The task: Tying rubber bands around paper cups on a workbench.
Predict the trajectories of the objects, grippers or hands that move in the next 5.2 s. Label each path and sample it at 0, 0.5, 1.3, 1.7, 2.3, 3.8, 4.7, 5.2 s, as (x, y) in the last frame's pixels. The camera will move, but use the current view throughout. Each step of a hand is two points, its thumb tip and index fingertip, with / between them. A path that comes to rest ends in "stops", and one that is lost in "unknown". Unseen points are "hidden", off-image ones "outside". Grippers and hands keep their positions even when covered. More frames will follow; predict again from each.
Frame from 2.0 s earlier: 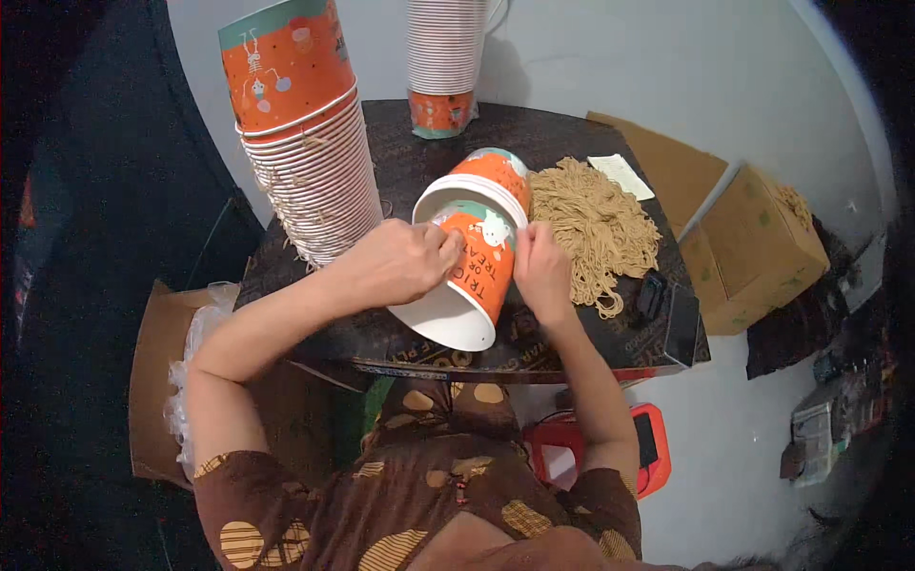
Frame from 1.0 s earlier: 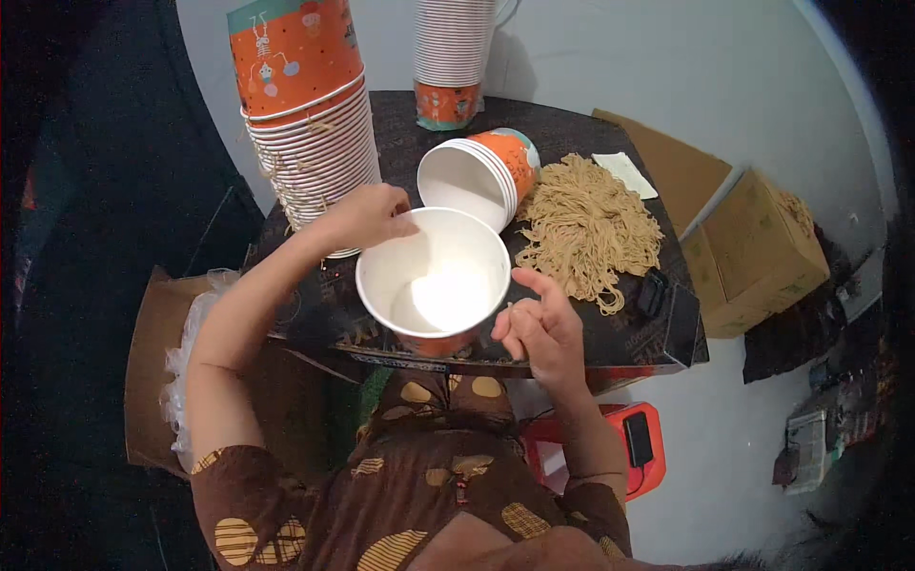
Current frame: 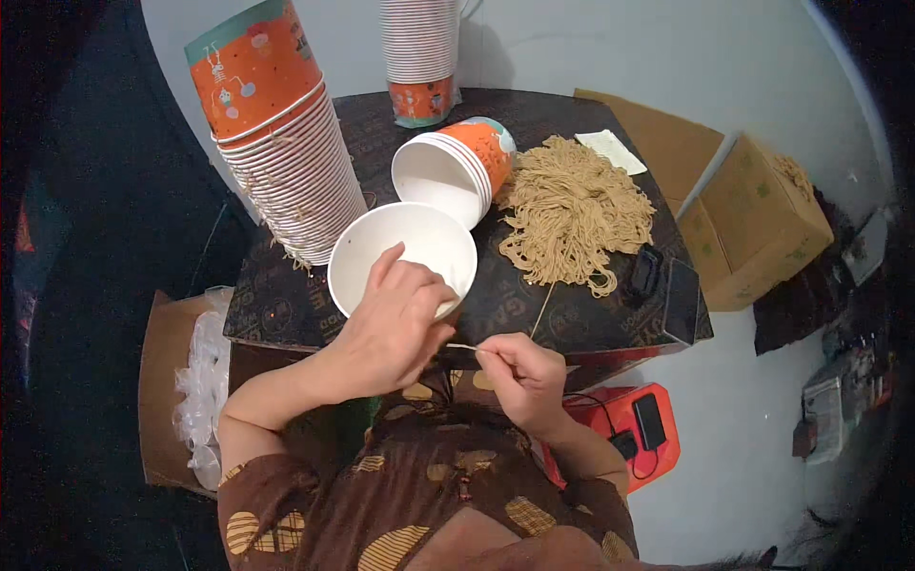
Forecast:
orange paper bucket cup: (405, 268) (404, 262) (403, 262) (402, 265) (401, 265) (415, 278) stops
strand of tan twine: (532, 334) (521, 318) (512, 314) (514, 309) (516, 307) (480, 295) stops
left hand: (444, 326)/(448, 308) (396, 303)/(400, 297) (403, 280)/(415, 264) (435, 299)/(436, 295) (446, 296)/(433, 299) (476, 315)/(471, 310) stops
right hand: (484, 350)/(484, 349) (473, 328)/(480, 333) (459, 317)/(466, 322) (454, 312)/(462, 312) (461, 324)/(464, 316) (483, 291)/(481, 282) (489, 321)/(487, 289) (482, 315)/(487, 305)

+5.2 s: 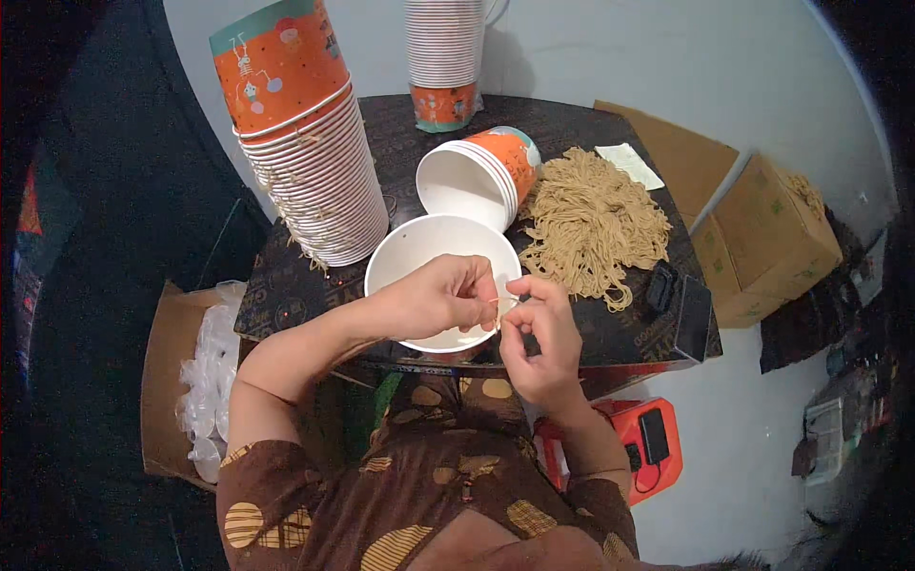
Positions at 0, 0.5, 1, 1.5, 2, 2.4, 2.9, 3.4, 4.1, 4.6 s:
strand of tan twine: (500, 308) (502, 312) (494, 319) (499, 321) (493, 303) (484, 308) (484, 309) (487, 308) (485, 313) (485, 321)
left hand: (500, 321)/(491, 313) (495, 326)/(487, 318) (494, 323)/(486, 318) (477, 341)/(475, 331) (478, 333)/(477, 318) (471, 326)/(468, 311) (470, 318)/(463, 306) (463, 296)/(457, 291) (467, 325)/(465, 314) (472, 321)/(469, 310)
right hand: (502, 326)/(508, 316) (501, 330)/(507, 322) (493, 331)/(498, 325) (514, 324)/(516, 311) (499, 318)/(494, 302) (495, 316)/(483, 296) (488, 320)/(492, 313) (489, 331)/(491, 323) (488, 316)/(497, 308) (484, 327)/(487, 316)

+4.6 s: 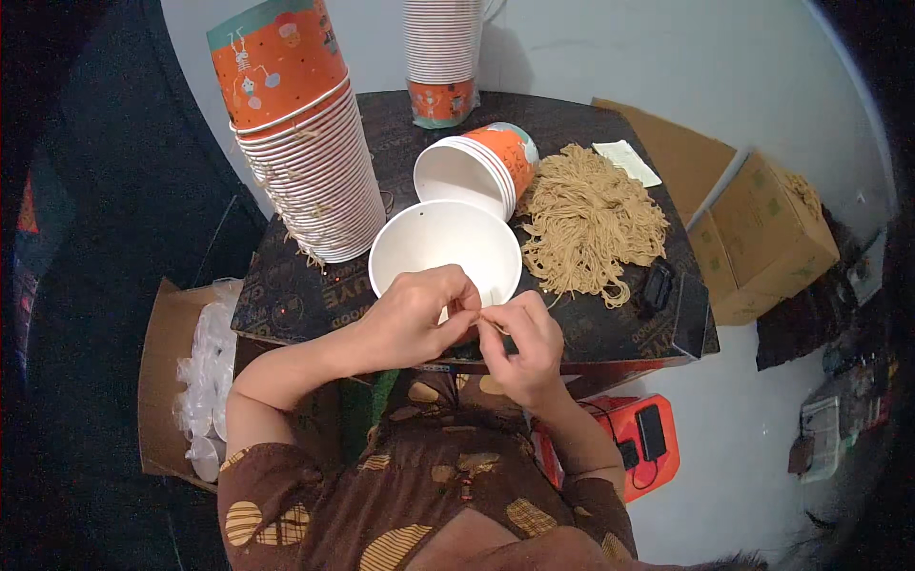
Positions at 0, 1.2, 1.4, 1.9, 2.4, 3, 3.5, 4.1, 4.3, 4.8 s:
orange paper bucket cup: (445, 268) (459, 267) (460, 270) (427, 262) (436, 255) (439, 254) (439, 254) (435, 256) (422, 263) (425, 265)
strand of tan twine: (483, 318) (486, 339) (494, 338) (538, 324) (513, 284) (491, 271) (491, 272) (523, 243) (492, 254) (474, 269)
left hand: (470, 317)/(467, 307) (449, 312)/(448, 305) (428, 296)/(441, 293) (376, 304)/(376, 295) (484, 278)/(503, 232) (514, 360)/(508, 347) (478, 371)/(472, 368) (392, 298)/(392, 284) (424, 313)/(416, 307) (395, 297)/(395, 290)
right hand: (482, 323)/(485, 313) (501, 345)/(500, 346) (506, 344)/(508, 342) (570, 420)/(570, 411) (556, 395)/(548, 390) (533, 330)/(514, 334) (488, 374)/(487, 357) (621, 320)/(613, 316) (536, 332)/(532, 327) (489, 330)/(492, 329)

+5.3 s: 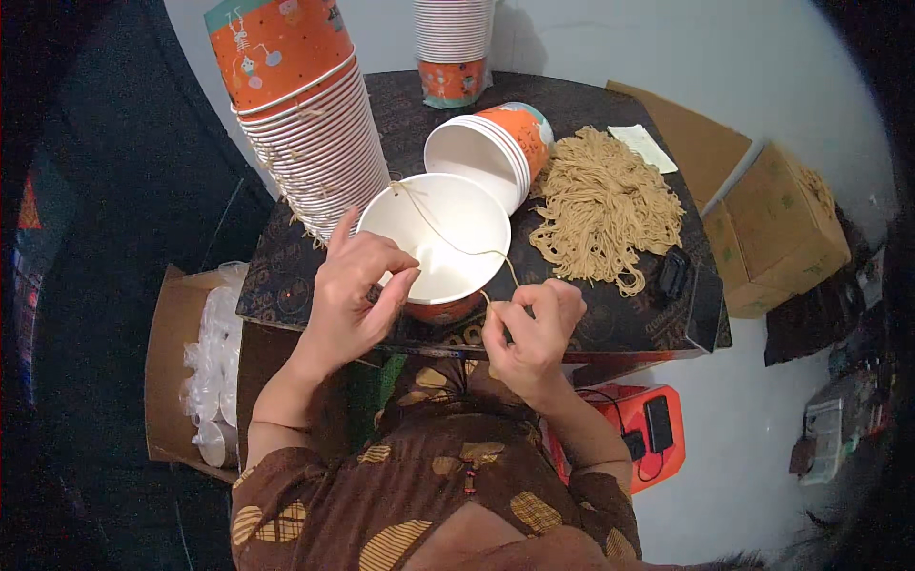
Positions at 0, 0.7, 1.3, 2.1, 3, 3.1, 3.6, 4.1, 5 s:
strand of tan twine: (483, 253) (488, 252) (488, 252) (491, 256) (487, 249) (487, 252) (487, 277) (468, 279) (477, 274)
left hand: (406, 272)/(408, 269) (458, 273)/(464, 266) (460, 270)/(463, 264) (457, 291)/(456, 292) (467, 268)/(451, 273) (469, 272)/(455, 277) (475, 292)/(473, 295) stops
right hand: (493, 313)/(499, 319) (486, 317)/(487, 310) (488, 312)/(489, 302) (493, 310)/(496, 298) (494, 295)/(496, 283) (494, 297)/(496, 286) (507, 283)/(500, 266) (505, 242)/(506, 223) (485, 291)/(489, 278)

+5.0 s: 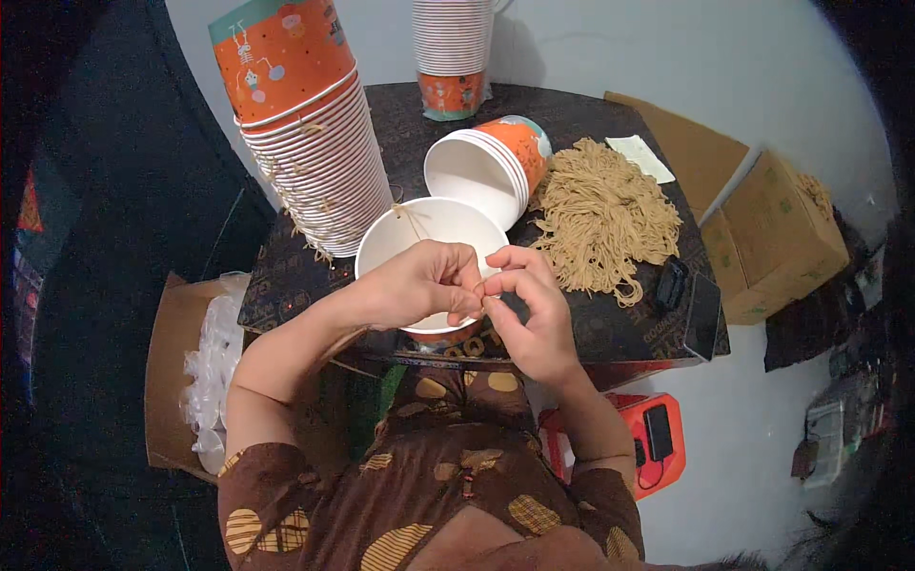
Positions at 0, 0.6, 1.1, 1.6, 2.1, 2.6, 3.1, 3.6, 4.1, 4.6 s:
orange paper bucket cup: (433, 268) (435, 270) (430, 271) (445, 263) (477, 269) (473, 269) (473, 270) (476, 268) (470, 269) (472, 276)
strand of tan twine: (479, 288) (480, 290) (477, 292) (440, 247) (496, 251) (493, 244) (492, 246) (493, 254) (480, 250) (493, 242)
left hand: (481, 308)/(471, 302) (478, 309)/(469, 299) (476, 313)/(467, 305) (452, 313)/(453, 304) (447, 319)/(446, 318) (452, 321)/(441, 322) (452, 326)/(449, 327) (440, 335)/(438, 337) (449, 333)/(445, 327) (448, 319)/(443, 316)
right hand: (486, 304)/(490, 292) (489, 309)/(497, 302) (496, 312)/(497, 300) (490, 307)/(491, 294) (480, 299)/(472, 287) (469, 315)/(469, 309) (471, 315)/(473, 313) (486, 315)/(489, 312) (477, 317)/(476, 313) (487, 302)/(480, 294)

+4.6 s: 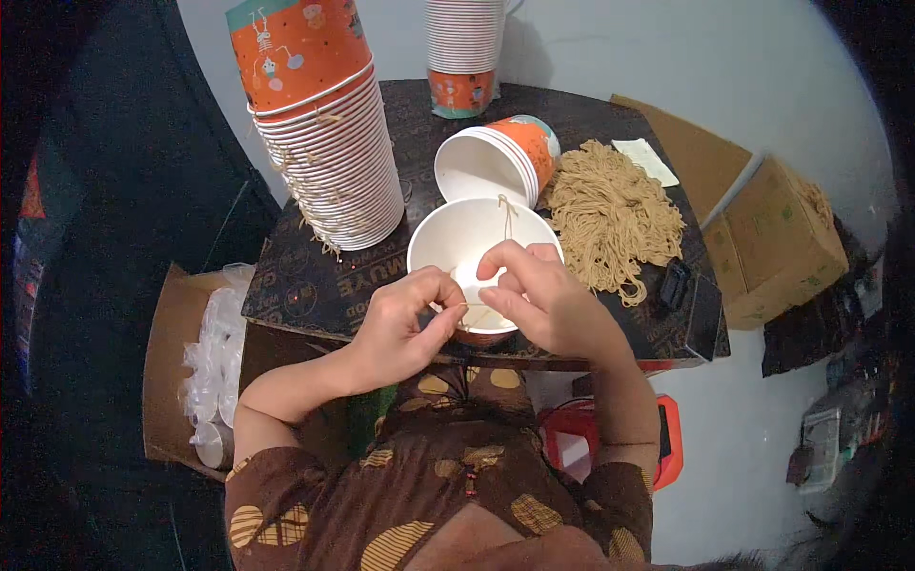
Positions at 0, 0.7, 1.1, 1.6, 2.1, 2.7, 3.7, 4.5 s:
orange paper bucket cup: (483, 270) (485, 279) (477, 270) (477, 272) (445, 257) (460, 259) stops
strand of tan twine: (505, 237) (523, 251) (514, 250) (508, 250) (480, 224) (471, 234) (470, 234) (464, 246)
left hand: (458, 313)/(453, 309) (459, 316)/(456, 311) (455, 311)/(452, 301) (454, 311)/(449, 304) (465, 309)/(455, 305) (468, 308)/(466, 300) (471, 313)/(472, 305) (463, 310)/(460, 307)
right hand: (498, 295)/(491, 287) (507, 324)/(503, 322) (511, 311)/(497, 305) (494, 321)/(493, 323) (496, 288)/(496, 286) (493, 291)/(490, 285) (487, 296)/(492, 296) (499, 296)/(468, 265)

